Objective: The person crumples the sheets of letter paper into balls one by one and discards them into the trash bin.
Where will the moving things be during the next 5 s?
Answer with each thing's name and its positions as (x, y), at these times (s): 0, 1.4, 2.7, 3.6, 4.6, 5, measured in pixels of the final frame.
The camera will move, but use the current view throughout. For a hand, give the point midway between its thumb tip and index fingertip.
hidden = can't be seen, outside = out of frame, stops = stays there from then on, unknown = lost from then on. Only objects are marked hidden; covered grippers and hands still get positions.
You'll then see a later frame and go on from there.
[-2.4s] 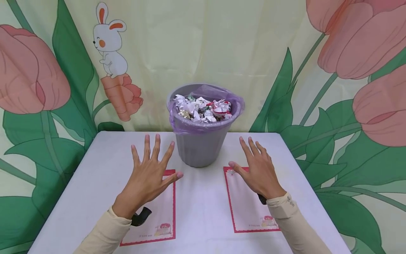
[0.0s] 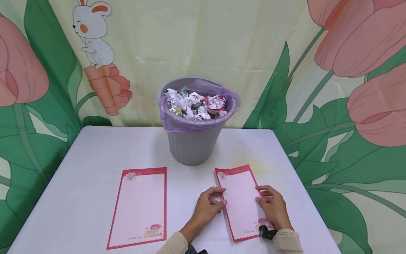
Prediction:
red-bordered pink letter paper: (242, 202) (225, 199) (215, 191) (211, 189) stops
left hand: (228, 197) (212, 188) stops
right hand: (259, 194) (247, 202) (230, 184) (229, 180) (220, 185) (223, 184)

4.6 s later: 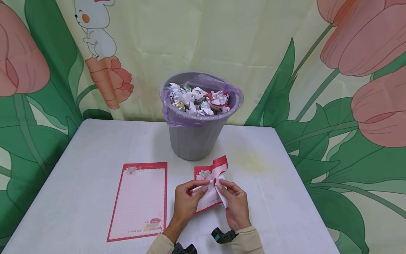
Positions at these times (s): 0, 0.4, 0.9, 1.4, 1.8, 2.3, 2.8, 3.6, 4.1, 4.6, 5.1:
red-bordered pink letter paper: (212, 185) (212, 187) (211, 188) (209, 190) (209, 191) (209, 192) (206, 195) (203, 194) (202, 196) (204, 196) (205, 193)
right hand: (221, 181) (224, 181) (223, 179) (220, 179) (220, 181) (220, 184) (215, 190) (209, 193) (208, 193) (206, 192) (209, 190)

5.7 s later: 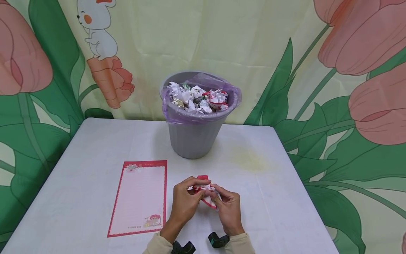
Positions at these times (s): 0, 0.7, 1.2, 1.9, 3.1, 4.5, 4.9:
left hand: (212, 186) (209, 186) (208, 187) (205, 182) (205, 183) (212, 187) (211, 187)

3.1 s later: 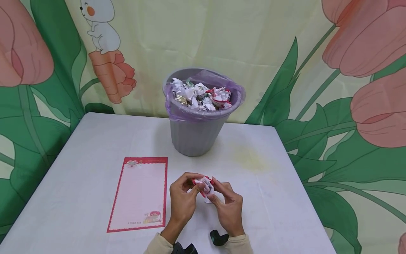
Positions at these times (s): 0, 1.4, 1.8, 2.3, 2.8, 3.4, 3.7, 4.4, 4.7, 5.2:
red-bordered pink letter paper: (205, 188) (208, 186) (206, 187) (207, 191) (208, 191) (210, 190) (209, 190) (206, 190) (208, 197) (206, 200)
left hand: (206, 180) (214, 185) (212, 185) (211, 188) (208, 192) (213, 194) (214, 196) (208, 196) (209, 199) (209, 203)
right hand: (212, 187) (213, 184) (212, 184) (211, 186) (209, 187) (216, 185) (216, 185) (213, 187) (213, 192) (207, 196)

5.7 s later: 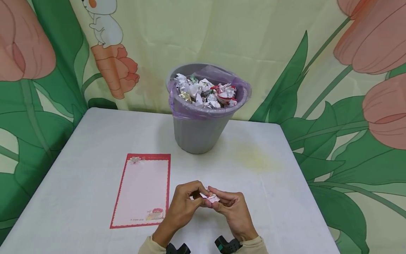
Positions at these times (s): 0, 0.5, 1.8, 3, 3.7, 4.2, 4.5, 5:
red-bordered pink letter paper: (211, 198) (211, 188) (213, 191) (208, 189) (208, 187) stops
left hand: (214, 200) (214, 188) (215, 187) (210, 189) (209, 184) stops
right hand: (211, 195) (217, 188) (216, 188) (214, 186) (211, 183) (208, 184) (207, 184) (212, 188)

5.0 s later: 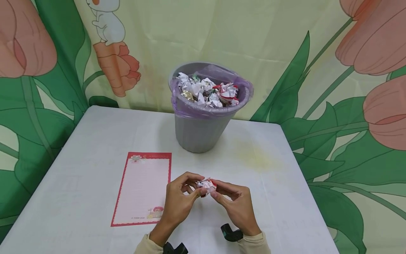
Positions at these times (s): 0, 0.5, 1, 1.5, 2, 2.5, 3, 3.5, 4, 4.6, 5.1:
red-bordered pink letter paper: (207, 186) (209, 188) (209, 186) (211, 175) (214, 161) (220, 144) (224, 117) (218, 99) stops
left hand: (209, 185) (210, 190) (209, 188) (210, 176) (213, 162) (218, 143) (222, 116) (218, 96) (210, 93) (203, 115) (182, 152)
right hand: (213, 187) (215, 189) (215, 186) (219, 176) (222, 163) (229, 145) (233, 118) (227, 98) (232, 99) (235, 115) (211, 152)

